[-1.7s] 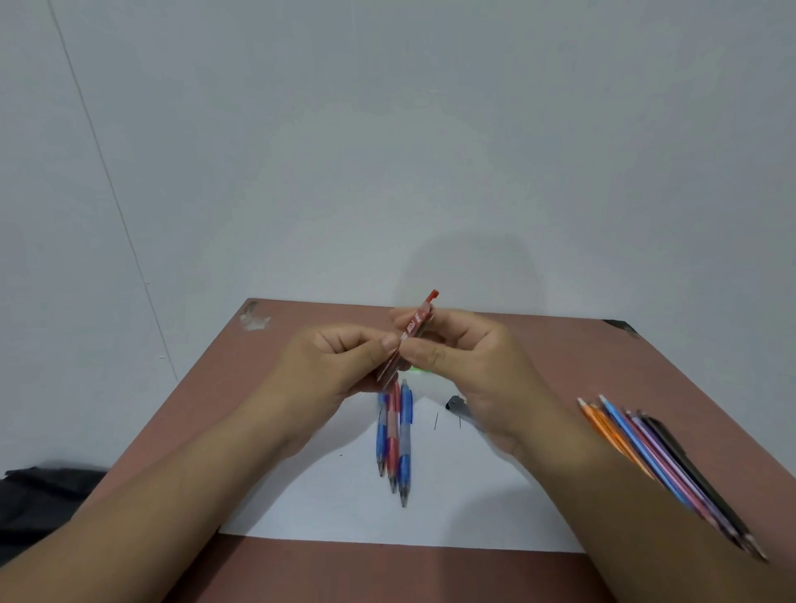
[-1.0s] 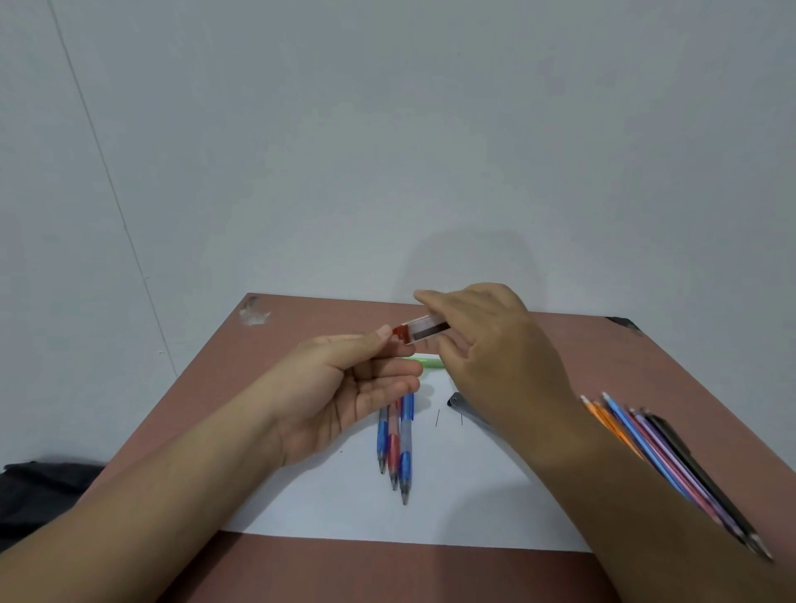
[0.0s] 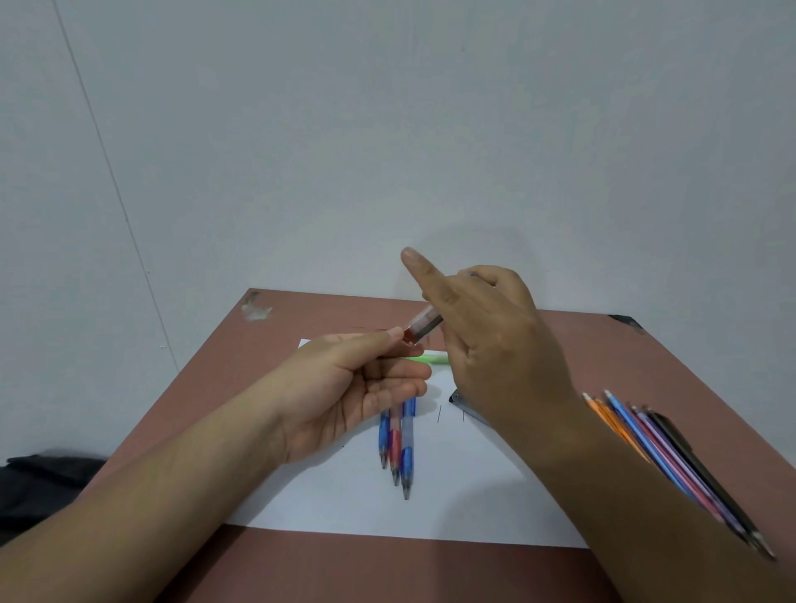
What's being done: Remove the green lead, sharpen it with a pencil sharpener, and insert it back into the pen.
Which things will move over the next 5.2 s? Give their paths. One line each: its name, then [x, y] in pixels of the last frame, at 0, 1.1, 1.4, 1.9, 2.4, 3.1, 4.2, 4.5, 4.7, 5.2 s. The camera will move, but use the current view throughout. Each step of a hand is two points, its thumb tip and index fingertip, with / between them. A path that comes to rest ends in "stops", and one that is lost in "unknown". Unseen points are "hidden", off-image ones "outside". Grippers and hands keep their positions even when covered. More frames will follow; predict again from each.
clear lead case with red cap: [429, 318] [444, 311] [437, 312] [442, 322] [448, 334] [468, 344] [454, 340] [441, 345] [436, 352] [427, 363]
thin pencil lead: hidden hidden hidden hidden hidden [416, 352] [438, 357] [440, 352] [441, 349] [421, 335]
left hand: [401, 334]/[422, 355] [363, 291]/[423, 352] [359, 287]/[417, 351] [363, 292]/[418, 353] [361, 289]/[414, 343] [398, 343]/[393, 356] [416, 352]/[415, 359] [416, 343]/[414, 352] [408, 338]/[411, 349] [398, 327]/[403, 337]
right hand: [462, 314]/[424, 252] [471, 311]/[450, 236] [461, 317]/[424, 248] [476, 318]/[434, 293] [464, 362]/[440, 321] [470, 357]/[453, 327] [450, 349]/[450, 315] [429, 355]/[437, 321] [421, 360]/[431, 314] [407, 370]/[431, 300]

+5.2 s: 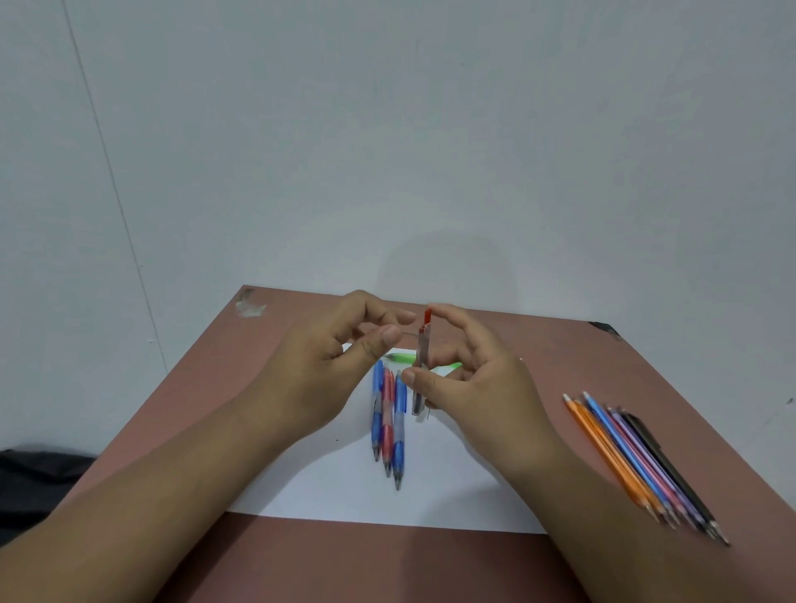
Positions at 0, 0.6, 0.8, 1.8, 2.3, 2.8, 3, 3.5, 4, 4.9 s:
clear lead case with red cap: [422, 361] [438, 356] [461, 361] [513, 406] [524, 420] [528, 441] stops
clear lead case with black cap: [464, 409] [464, 409] [464, 409] [514, 412] hidden hidden hidden hidden hidden hidden
green mechanical pencil: [409, 359] [409, 359] [409, 359] [409, 359] [409, 359] [409, 359] [409, 359] [409, 359] [440, 360] [409, 297]
thin pencil lead: [417, 334] [402, 307] [404, 309] [403, 333] [409, 335] [437, 354] [440, 356] [437, 348] [511, 327] [517, 232]
left hand: [396, 325]/[400, 335] [365, 310]/[369, 321] [368, 309]/[372, 318] [372, 320]/[375, 329] [378, 327]/[381, 336] [402, 350]/[397, 357] [406, 356]/[403, 361] [407, 341]/[407, 346] [438, 347]/[439, 345] [410, 309]/[410, 289]
right hand: [401, 367]/[426, 302] [426, 352]/[440, 309] [448, 356]/[451, 309] [503, 409]/[515, 421] [511, 416]/[536, 436] [508, 368]/[499, 346] [463, 361]/[454, 341] [455, 353]/[450, 350] [522, 332]/[512, 333] [497, 249]/[488, 246]

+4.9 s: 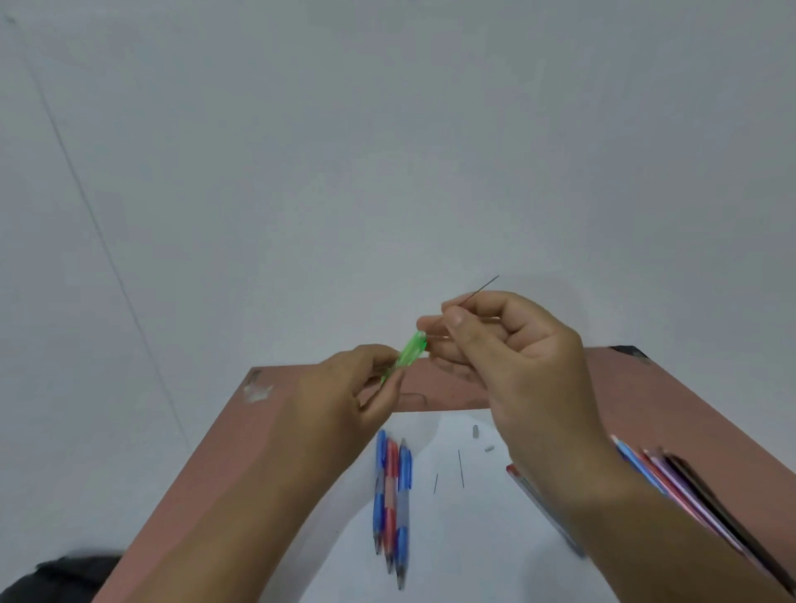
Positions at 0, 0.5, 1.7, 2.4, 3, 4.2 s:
thin pencil lead: [473, 295] [474, 323] [462, 338] [465, 336] [462, 339] [426, 367]
right hand: [456, 315]/[446, 314] [457, 350]/[442, 341] [454, 357]/[441, 340] [455, 355]/[442, 341] [454, 353]/[443, 340] [445, 374]/[444, 352]

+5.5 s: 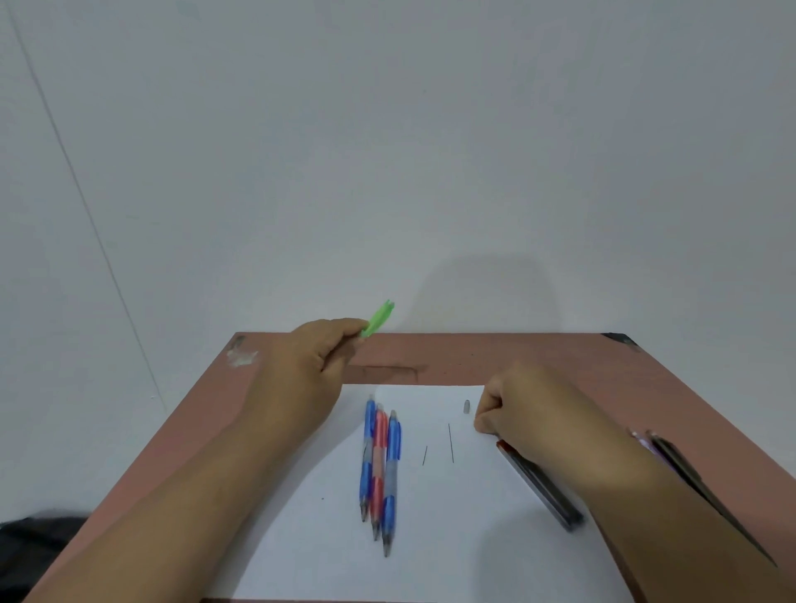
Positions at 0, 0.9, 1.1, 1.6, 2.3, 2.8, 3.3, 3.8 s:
green mechanical pencil: [364, 334] [389, 359] [390, 359] [389, 354] [383, 354] [389, 346] [400, 346] [471, 373]
small white pencil eraser: [480, 426] [438, 355] [440, 357] [438, 349] [435, 351] hidden hidden hidden
small translucent pencil end cap: [466, 407] [466, 407] [466, 407] [466, 407] [450, 348] [446, 340] [454, 336] hidden
left hand: [349, 342]/[362, 322] [371, 362]/[389, 346] [372, 362]/[390, 347] [369, 357]/[383, 345] [361, 366]/[377, 348] [367, 355]/[381, 337] [384, 353]/[392, 333] [447, 370]/[457, 386]
right hand: [484, 418]/[492, 427] [448, 353]/[435, 326] [448, 358]/[436, 327] [459, 360]/[448, 336] [458, 351]/[450, 340] [458, 347]/[455, 333] [458, 341]/[454, 330] [518, 298]/[486, 322]

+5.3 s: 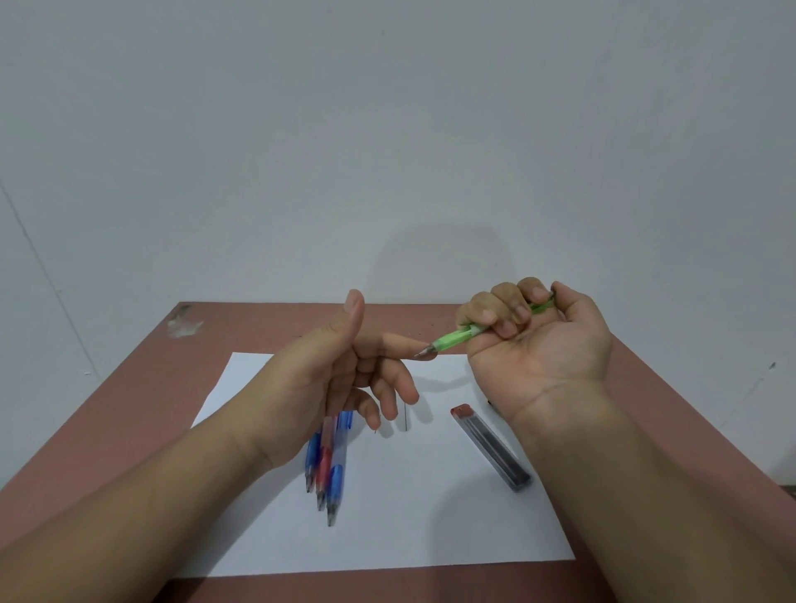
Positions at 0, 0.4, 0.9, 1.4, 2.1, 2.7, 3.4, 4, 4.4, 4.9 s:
left hand: [354, 293]/[431, 356] [351, 292]/[431, 356] [351, 291]/[429, 355] [355, 292]/[429, 356] [362, 289]/[429, 357] [350, 288]/[426, 356] [348, 290]/[426, 358] [407, 377]/[418, 356] [405, 375]/[402, 370] [408, 375]/[399, 373]

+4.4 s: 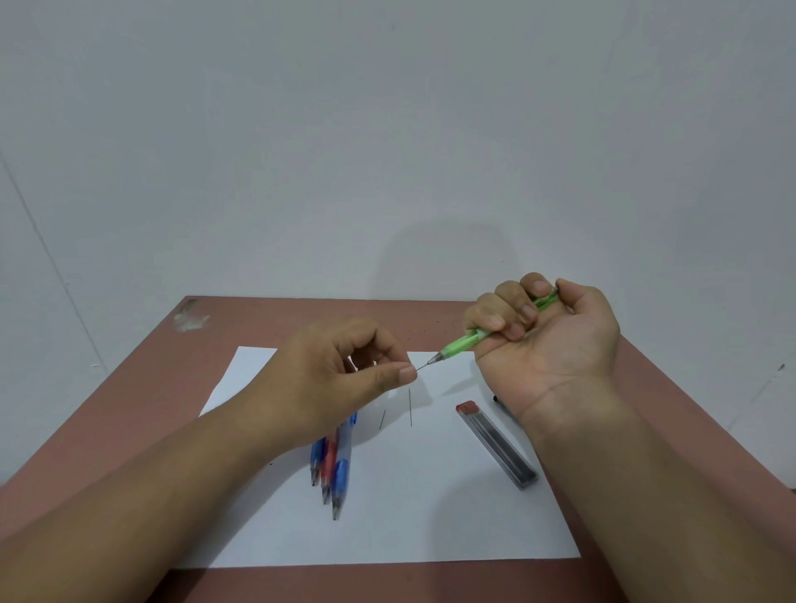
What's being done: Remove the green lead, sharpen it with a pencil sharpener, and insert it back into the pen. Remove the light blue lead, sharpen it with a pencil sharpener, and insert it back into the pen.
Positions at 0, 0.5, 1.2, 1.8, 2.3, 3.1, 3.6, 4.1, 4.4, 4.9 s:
green mechanical pencil: [494, 327] [489, 329] [470, 313] [614, 352] [690, 442] [699, 465] [707, 483] stops
small translucent pencil end cap: hidden hidden [523, 271] [590, 280] hidden hidden hidden hidden hidden hidden
blue mechanical pencil: [343, 450] [343, 450] [343, 450] [343, 450] [343, 450] [343, 450] [343, 450] [336, 454] [369, 359] [312, 311]
left hand: [412, 371]/[409, 366] [415, 370]/[405, 368] [408, 361]/[400, 364] [508, 431]/[502, 415] [703, 548]/[682, 471] [438, 491]/[430, 438] [290, 474]/[310, 435] [294, 483]/[318, 431] [331, 375]/[333, 349] [299, 308]/[317, 309]
right hand: [546, 282]/[542, 296] [541, 284]/[539, 299] [475, 272]/[466, 264] [577, 311]/[577, 299] [669, 424]/[664, 441] [539, 410]/[519, 407] [373, 400]/[338, 380] [360, 419]/[346, 414] [415, 351]/[374, 351] [394, 305]/[386, 301]

